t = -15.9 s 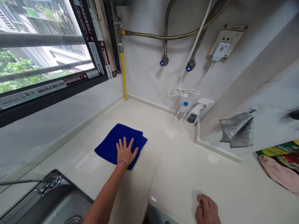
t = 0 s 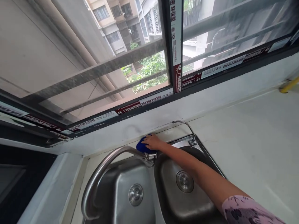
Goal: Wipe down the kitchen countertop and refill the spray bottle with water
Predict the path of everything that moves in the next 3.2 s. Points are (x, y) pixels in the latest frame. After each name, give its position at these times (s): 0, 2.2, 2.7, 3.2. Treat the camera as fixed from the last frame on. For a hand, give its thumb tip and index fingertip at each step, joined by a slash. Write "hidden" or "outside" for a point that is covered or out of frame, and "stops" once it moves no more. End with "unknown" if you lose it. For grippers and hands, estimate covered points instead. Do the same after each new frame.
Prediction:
blue cleaning cloth: (145, 146) (141, 179) (161, 163) (150, 191)
right hand: (146, 147)/(141, 144) (148, 182)/(141, 175) (164, 163)/(157, 157) (157, 198)/(149, 188)

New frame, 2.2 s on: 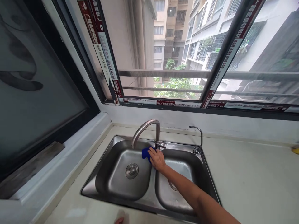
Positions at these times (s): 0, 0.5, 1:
blue cleaning cloth: (147, 154) (165, 153) (151, 166)
right hand: (152, 158)/(148, 152) (168, 153)/(164, 147) (154, 173)/(150, 163)

